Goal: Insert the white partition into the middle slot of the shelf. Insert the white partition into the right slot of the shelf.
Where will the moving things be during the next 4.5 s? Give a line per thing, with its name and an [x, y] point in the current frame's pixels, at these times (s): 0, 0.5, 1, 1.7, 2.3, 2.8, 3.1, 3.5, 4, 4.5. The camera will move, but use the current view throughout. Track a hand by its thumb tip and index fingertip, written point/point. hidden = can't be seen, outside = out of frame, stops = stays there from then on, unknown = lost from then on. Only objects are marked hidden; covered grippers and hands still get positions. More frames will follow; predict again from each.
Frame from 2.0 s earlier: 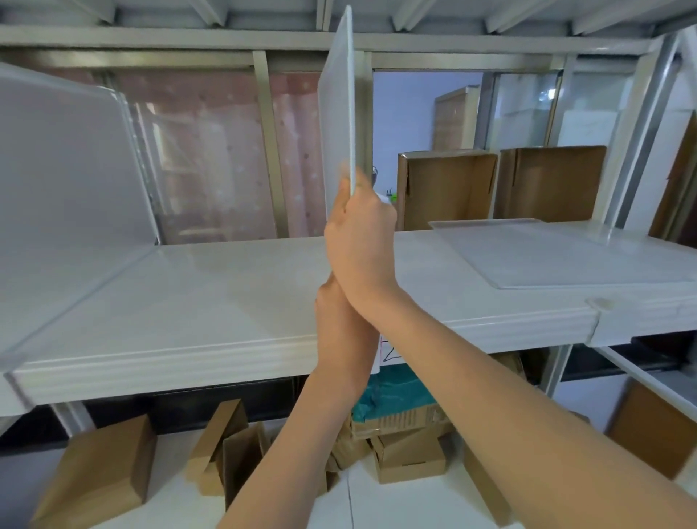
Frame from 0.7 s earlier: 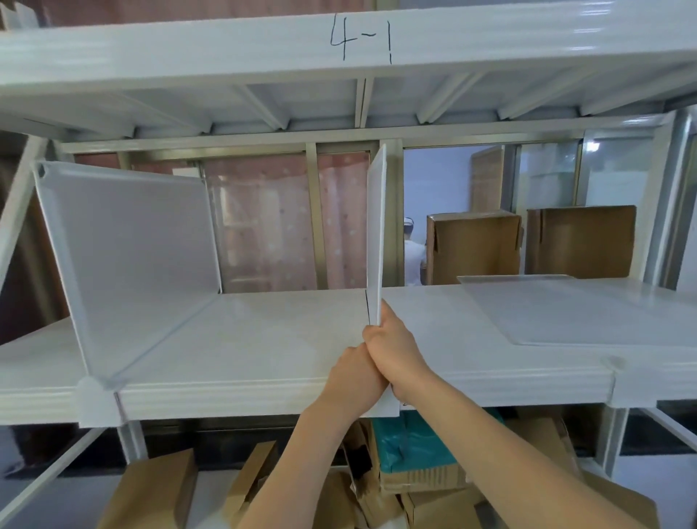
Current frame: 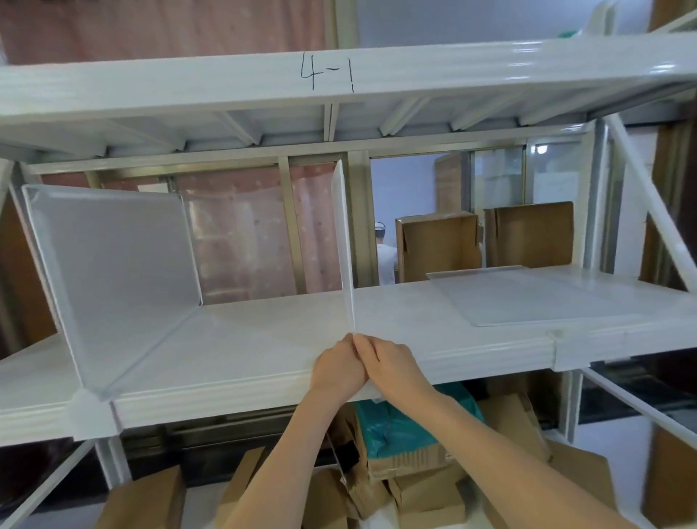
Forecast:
white translucent partition panel: [525, 297] [525, 297] [525, 297] [525, 297] [525, 297] [525, 297] [525, 297] [540, 292] [522, 289] [529, 292]
white plastic slot clip: [573, 350] [573, 350] [573, 350] [573, 350] [573, 350] [573, 350] [573, 350] [594, 343] [591, 345] [624, 343]
left hand: [363, 352]/[362, 347] [374, 349]/[369, 346] [377, 359]/[350, 339] [338, 396]/[344, 349] [407, 359]/[422, 329] [545, 320]/[528, 312] [541, 307]/[528, 319] [554, 273]/[566, 281] [560, 279]/[575, 292] [610, 290]/[604, 303]
right hand: [355, 334]/[350, 347] [379, 344]/[372, 347] [381, 361]/[376, 353] [391, 398]/[376, 348] [409, 382]/[399, 372] [564, 294]/[542, 292] [603, 296]/[590, 301] [599, 299]/[589, 307] [585, 302]/[575, 303] [591, 303]/[584, 305]

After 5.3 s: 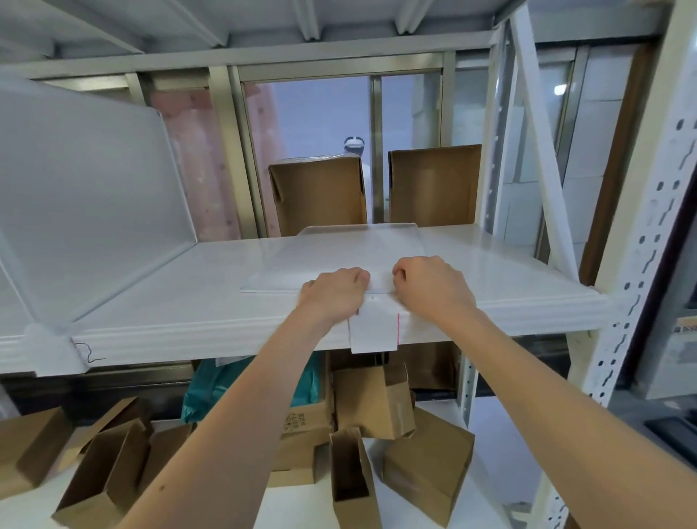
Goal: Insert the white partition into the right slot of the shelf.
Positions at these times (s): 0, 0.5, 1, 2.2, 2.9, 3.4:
white translucent partition panel: [344, 256] [347, 256] [345, 256] [341, 225] [340, 139] [366, 146]
left hand: [363, 273]/[364, 279] [350, 287]/[356, 282] [353, 284]/[357, 278] [334, 267]/[323, 233] [391, 260]/[375, 199] [388, 253]/[371, 206]
right hand: [399, 273]/[396, 277] [398, 273]/[397, 278] [399, 272]/[397, 278] [433, 273]/[403, 248] [354, 229]/[363, 189] [359, 220]/[366, 190]

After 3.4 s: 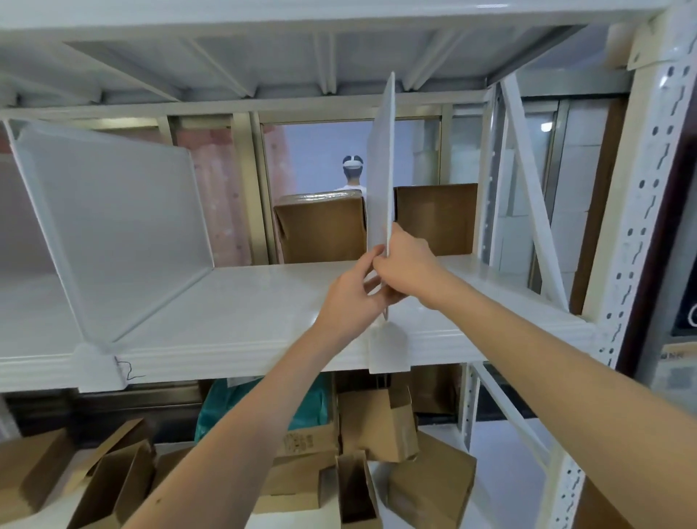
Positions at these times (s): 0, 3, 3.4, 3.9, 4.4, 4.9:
white translucent partition panel: [381, 191] [372, 191] [361, 189] [386, 189] [368, 189] [372, 191]
left hand: [402, 285]/[387, 243] [394, 305]/[385, 289] [394, 308]/[380, 288] [389, 290]/[388, 296] [401, 285]/[398, 285] [386, 287]/[388, 298]
right hand: [376, 255]/[381, 228] [384, 241]/[377, 245] [380, 244]/[374, 244] [390, 238]/[384, 244] [379, 240]/[371, 245] [385, 239]/[377, 243]

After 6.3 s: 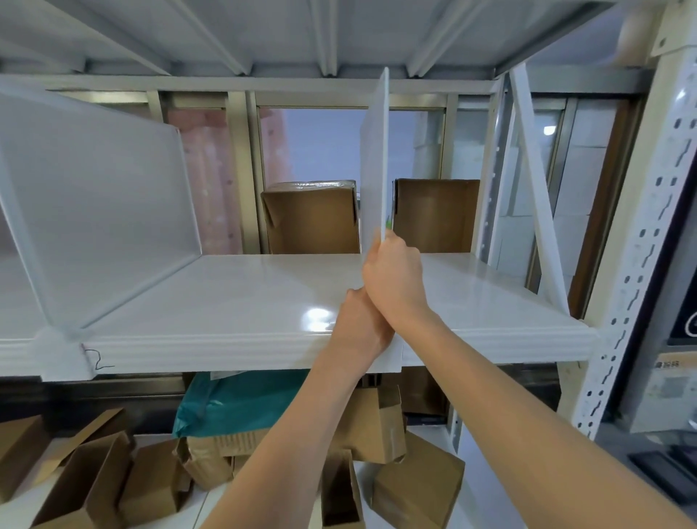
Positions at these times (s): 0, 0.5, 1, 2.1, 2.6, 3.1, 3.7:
white translucent partition panel: [377, 185] [376, 185] [377, 180] [376, 197] stops
left hand: [382, 313]/[378, 301] [380, 290]/[380, 289] [392, 262]/[401, 258] [385, 328]/[385, 326] [392, 310]/[383, 285] [388, 310]/[389, 300] [391, 316]/[390, 307]
right hand: [383, 243]/[376, 249] [371, 234]/[374, 250] [380, 179]/[379, 208] [367, 292]/[374, 303] [369, 279]/[391, 258] [371, 281]/[388, 262] [371, 284]/[370, 289]

